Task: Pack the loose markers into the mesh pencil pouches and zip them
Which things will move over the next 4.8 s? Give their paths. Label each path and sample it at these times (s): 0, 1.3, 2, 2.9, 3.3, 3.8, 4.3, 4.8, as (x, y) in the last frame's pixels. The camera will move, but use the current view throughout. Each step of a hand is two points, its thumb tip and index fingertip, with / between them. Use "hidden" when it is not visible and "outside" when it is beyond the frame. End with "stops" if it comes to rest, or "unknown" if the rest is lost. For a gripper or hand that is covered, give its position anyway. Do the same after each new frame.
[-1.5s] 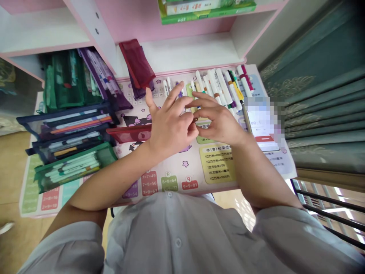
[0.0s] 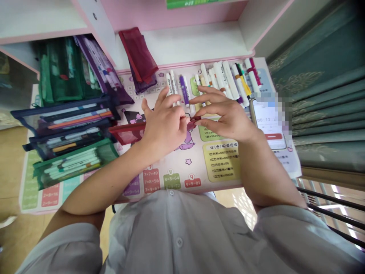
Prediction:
dark red mesh pencil pouch: (153, 130) (158, 131) stops
left hand: (183, 119)/(182, 124) (173, 120)/(173, 127) (169, 122)/(170, 129) (163, 124)/(164, 130) (159, 125)/(159, 131) (157, 126)/(158, 132) (156, 126)/(157, 133) (153, 126)/(152, 134)

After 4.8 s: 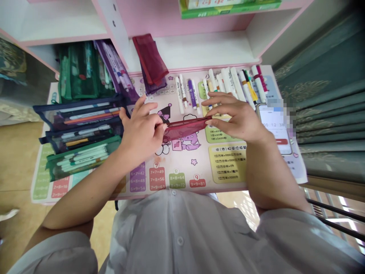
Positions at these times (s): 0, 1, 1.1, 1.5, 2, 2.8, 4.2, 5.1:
left hand: (162, 125)/(162, 132) (157, 126)/(157, 132) (157, 127)/(156, 133) (154, 127)/(153, 133) (152, 127)/(150, 134) (146, 128)/(146, 135) (140, 130)/(139, 135) (134, 131)/(133, 136)

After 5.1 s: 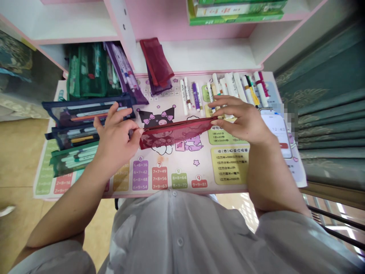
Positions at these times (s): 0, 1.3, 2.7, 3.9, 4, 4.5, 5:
dark red mesh pencil pouch: (177, 133) (175, 133) (165, 135) (164, 134) (165, 134) (167, 132) (167, 131)
white marker: (184, 97) (184, 97) (184, 97) (157, 120) (154, 124) (157, 130) (143, 138)
left hand: (140, 129)/(138, 135) (133, 131)/(132, 135) (159, 130)/(162, 135) (156, 126)/(162, 133) (156, 126)/(161, 134) (156, 125)/(161, 133) (157, 125)/(161, 131)
right hand: (213, 123)/(211, 122) (212, 123)/(211, 121) (173, 115)/(185, 90) (166, 117)/(171, 124) (164, 121)/(168, 127) (160, 123)/(169, 123) (190, 94)/(192, 95)

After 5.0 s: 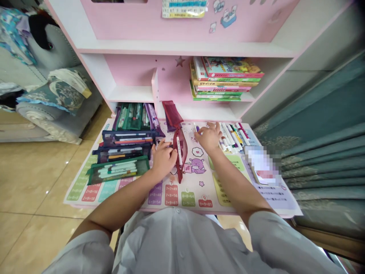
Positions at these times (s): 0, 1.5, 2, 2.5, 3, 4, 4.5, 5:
white marker with brown band: (195, 130) (181, 144) (180, 149) (180, 149) (180, 149) hidden hidden hidden
purple marker: (198, 130) (198, 130) (198, 130) (201, 132) (192, 132) (181, 144) stops
right hand: (196, 132)/(197, 133) (176, 149)/(181, 151) (183, 138)/(185, 140) (201, 135)/(206, 133) (191, 135)/(192, 139) (179, 142)/(182, 145) (207, 137)/(212, 131) (205, 134)/(208, 132)

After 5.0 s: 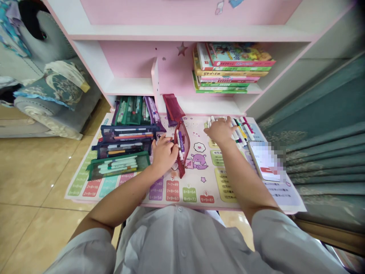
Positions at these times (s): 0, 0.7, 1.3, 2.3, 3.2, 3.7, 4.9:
slim white marker: (206, 129) (179, 140) (180, 144) (180, 144) hidden hidden hidden
white marker with dark band: (212, 131) (212, 131) (212, 131) (210, 126) (181, 142) stops
right hand: (207, 129)/(211, 126) (180, 142)/(181, 145) (185, 135)/(187, 137) (207, 127)/(211, 125) (180, 140)/(181, 143) (181, 134)/(185, 138) (209, 131)/(216, 127)

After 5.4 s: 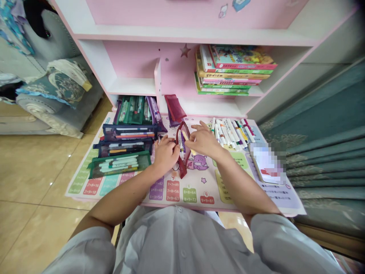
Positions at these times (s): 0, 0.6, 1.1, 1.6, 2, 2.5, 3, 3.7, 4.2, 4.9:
pale yellow marker: (188, 141) (179, 145) (184, 146) (184, 146) (184, 146) (184, 146) (184, 146) (184, 146) (184, 146) hidden
thick white marker: (219, 132) (219, 132) (219, 132) (219, 132) (217, 132) (206, 135) (186, 139) (182, 142) (182, 144) hidden
right hand: (187, 143)/(190, 147) (180, 145)/(182, 149) (209, 130)/(211, 128) (215, 135)/(222, 130) (213, 134)/(221, 129) (202, 132)/(207, 133) (185, 140)/(188, 144) (183, 140)/(185, 143) (199, 145)/(186, 138) (187, 145)/(183, 151)

